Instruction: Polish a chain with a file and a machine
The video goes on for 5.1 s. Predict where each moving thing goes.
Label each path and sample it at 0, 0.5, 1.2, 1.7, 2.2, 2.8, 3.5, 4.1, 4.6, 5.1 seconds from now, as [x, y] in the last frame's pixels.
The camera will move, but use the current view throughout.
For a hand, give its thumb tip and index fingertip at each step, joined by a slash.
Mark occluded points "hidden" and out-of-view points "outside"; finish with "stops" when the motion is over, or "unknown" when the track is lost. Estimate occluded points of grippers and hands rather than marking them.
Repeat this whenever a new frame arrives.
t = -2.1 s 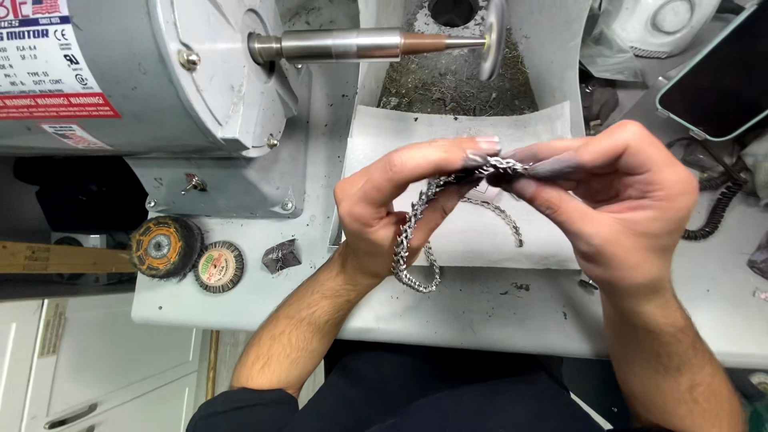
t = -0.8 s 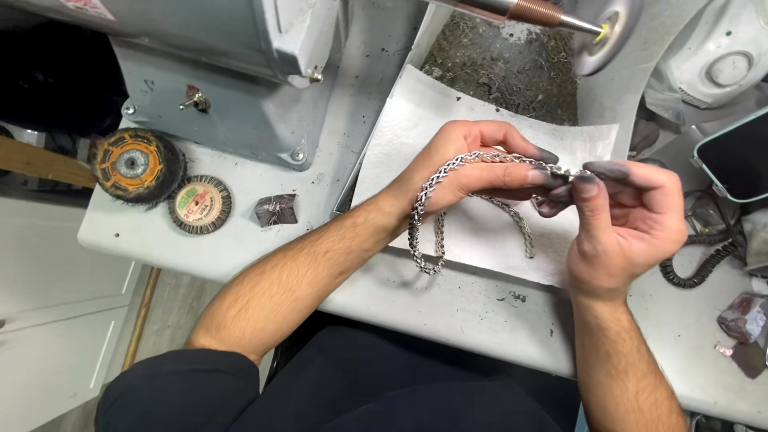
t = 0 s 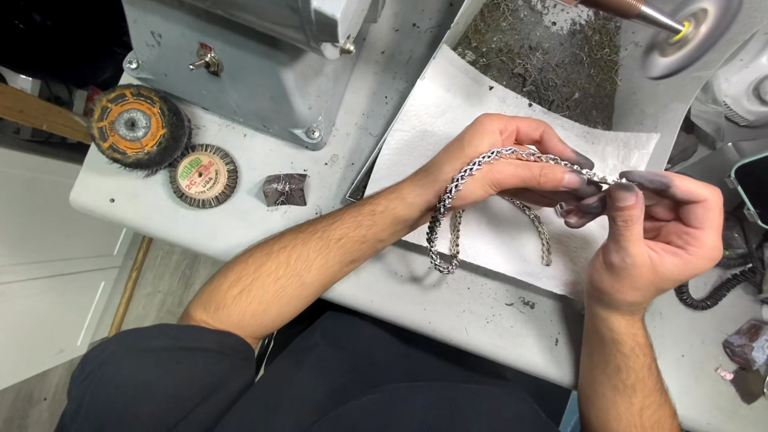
silver link chain necklace: [438, 216] [436, 217] [473, 211] [568, 207] [570, 183] [540, 182] [542, 183] [543, 185] stops
left hand: [576, 180]/[581, 173] [570, 180]/[570, 172] [581, 185]/[587, 158] [587, 192]/[614, 154] [595, 194]/[596, 170] [597, 182]/[570, 172] [598, 180]/[584, 169] [601, 185]/[598, 169] stops
right hand: [624, 181]/[644, 190] [620, 174]/[636, 183] [629, 178]/[641, 171] [653, 182]/[667, 169] [647, 184]/[662, 174] [644, 195]/[659, 177] [642, 197]/[663, 187] [648, 202]/[652, 192] [649, 212]/[659, 194] [636, 209]/[658, 195]

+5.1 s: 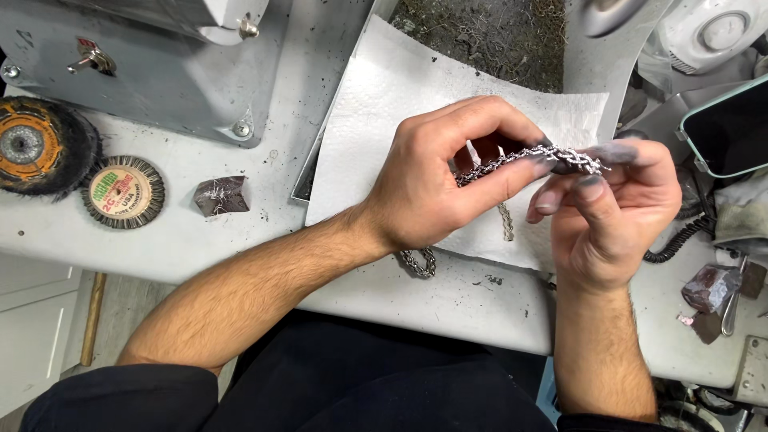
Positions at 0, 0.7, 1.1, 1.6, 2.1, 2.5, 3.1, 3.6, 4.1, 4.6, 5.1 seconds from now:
silver link chain necklace: [485, 169] [490, 175] [488, 177] [488, 178] [488, 179] [488, 181] [489, 180] [493, 177] [494, 179] stops
left hand: [541, 164]/[539, 150] [545, 172]/[541, 159] [542, 175]/[539, 159] [540, 175]/[541, 160] [544, 176]/[542, 162] [543, 176]/[542, 165] [543, 173]/[539, 166] [537, 181]/[549, 134] [542, 180]/[549, 142] [540, 186]/[556, 142] [540, 188]/[555, 143]
right hand: [584, 179]/[605, 161] [599, 184]/[603, 163] [614, 177]/[601, 162] [607, 175]/[601, 162] [608, 178]/[600, 167] [609, 175]/[602, 165] [591, 164]/[582, 155] [602, 154]/[588, 157] [607, 155]/[593, 165] [602, 153]/[584, 151] [591, 150]/[577, 148]

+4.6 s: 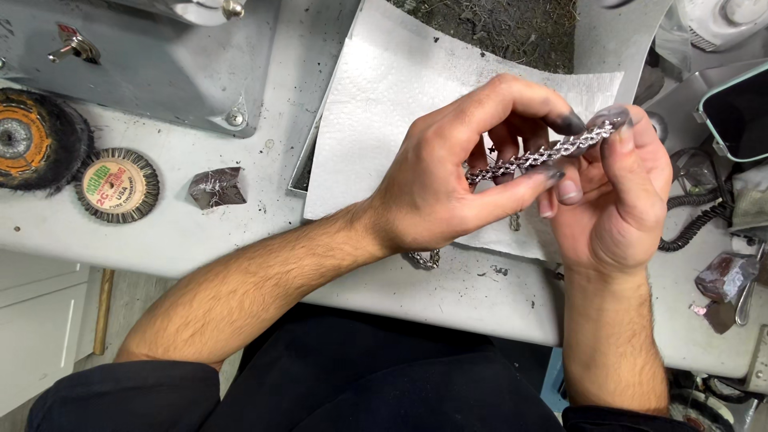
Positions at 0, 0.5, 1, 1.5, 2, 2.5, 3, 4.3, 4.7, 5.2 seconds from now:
silver link chain necklace: [499, 169] [498, 172] [500, 157] [500, 155] [496, 157] [511, 168] [515, 163] [445, 189] [449, 185] [526, 40]
left hand: [549, 173]/[566, 124] [548, 174]/[566, 125] [544, 154]/[555, 133] [544, 151]/[549, 130] [541, 153]/[551, 123] [538, 163]/[561, 130] [552, 176]/[564, 126] [583, 36]/[562, 13] [589, 30]/[571, 13] [599, 9]/outside
right hand: [616, 135]/[596, 134] [604, 132]/[589, 130] [636, 136]/[619, 143] [626, 139]/[618, 152] [575, 147]/[582, 128] [616, 136]/[619, 127] [615, 135]/[615, 124] [625, 11]/[605, 1] [619, 1]/outside outside

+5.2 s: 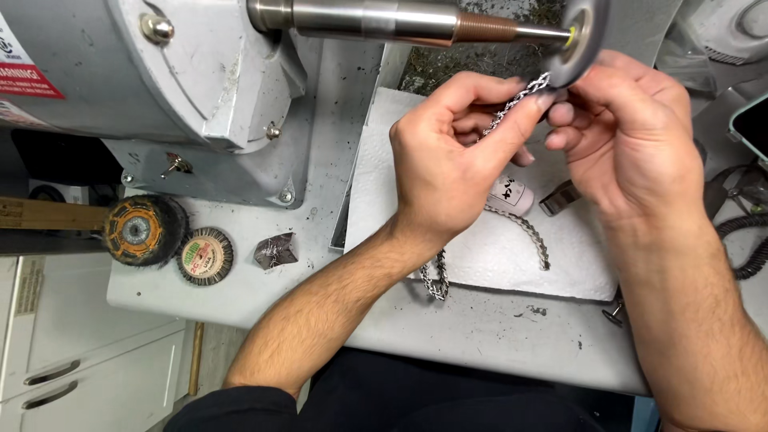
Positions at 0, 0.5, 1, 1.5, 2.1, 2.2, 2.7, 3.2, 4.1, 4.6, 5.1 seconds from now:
silver link chain necklace: [492, 126] [502, 169] [497, 192] [485, 186] [453, 249] [449, 250] [437, 253] [440, 230] [423, 221] [419, 226] [448, 202]
left hand: [536, 105]/[521, 95] [555, 157]/[539, 130] [552, 183]/[539, 156] [541, 175]/[524, 158] [519, 173]/[512, 156] [514, 160]/[509, 143] [530, 144]/[521, 131] [526, 145]/[517, 120] [504, 138]/[512, 124] [512, 101]/[522, 76] [527, 93]/[535, 70]
right hand: [570, 73]/[555, 73] [608, 97]/[606, 89] [624, 127]/[627, 113] [576, 129]/[567, 114] [531, 132]/[547, 126] [531, 128]/[536, 116] [547, 118]/[556, 112] [552, 111]/[542, 110] [555, 101]/[549, 90] [577, 75]/[570, 62] [584, 66]/[581, 56]

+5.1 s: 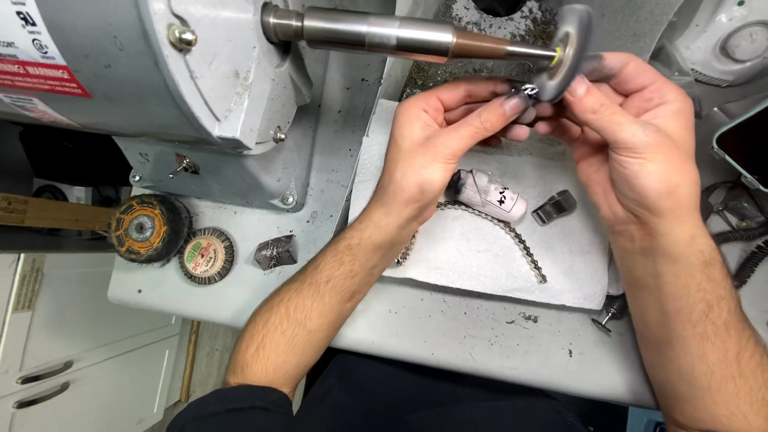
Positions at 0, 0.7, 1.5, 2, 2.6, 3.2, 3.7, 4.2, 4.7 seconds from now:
silver link chain necklace: [442, 205] [454, 209] [458, 212] [449, 214] [627, 296] [623, 339] [597, 364] [512, 365] [554, 363]
left hand: [515, 106]/[523, 85] [527, 112]/[526, 88] [522, 136]/[526, 112] [520, 152]/[529, 137] [641, 341]/[646, 318] [639, 366]/[659, 345] [595, 389]/[620, 358] [565, 399]/[570, 366] [546, 357]/[545, 326]
right hand: [568, 82]/[565, 73] [579, 80]/[575, 64] [599, 97]/[598, 79] [568, 104]/[564, 95] [670, 269]/[656, 180] [668, 353]/[703, 309] [671, 428]/[690, 384] [648, 415]/[631, 386] [618, 384]/[611, 360]

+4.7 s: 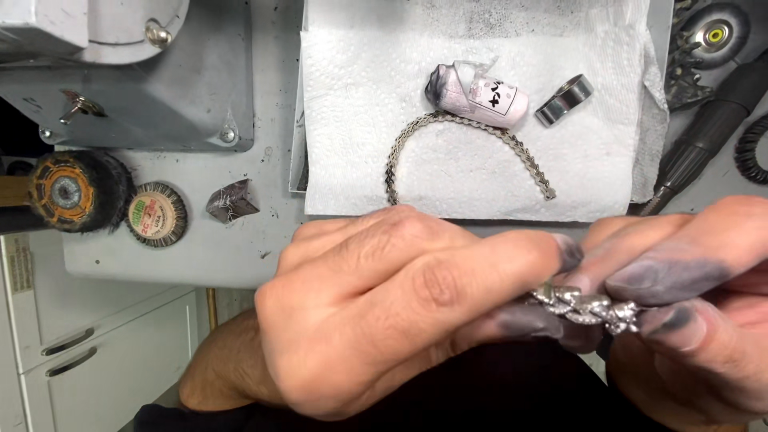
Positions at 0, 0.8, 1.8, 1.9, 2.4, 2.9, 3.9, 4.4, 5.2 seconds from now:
silver link chain necklace: [558, 300] [556, 296] [555, 304] [554, 303] [558, 303] [557, 297] [375, 121] [381, 133] [404, 126]
left hand: [544, 298]/[544, 247] [521, 298]/[532, 253] [513, 299]/[512, 257] [513, 299]/[512, 257] [506, 295]/[499, 255] [503, 287]/[488, 248] outside outside outside
right hand: [661, 320]/[650, 285] [661, 347]/[609, 323] [664, 330]/[616, 301] [669, 325]/[636, 291] [663, 318]/[631, 286] [655, 297]/[629, 268] outside outside outside

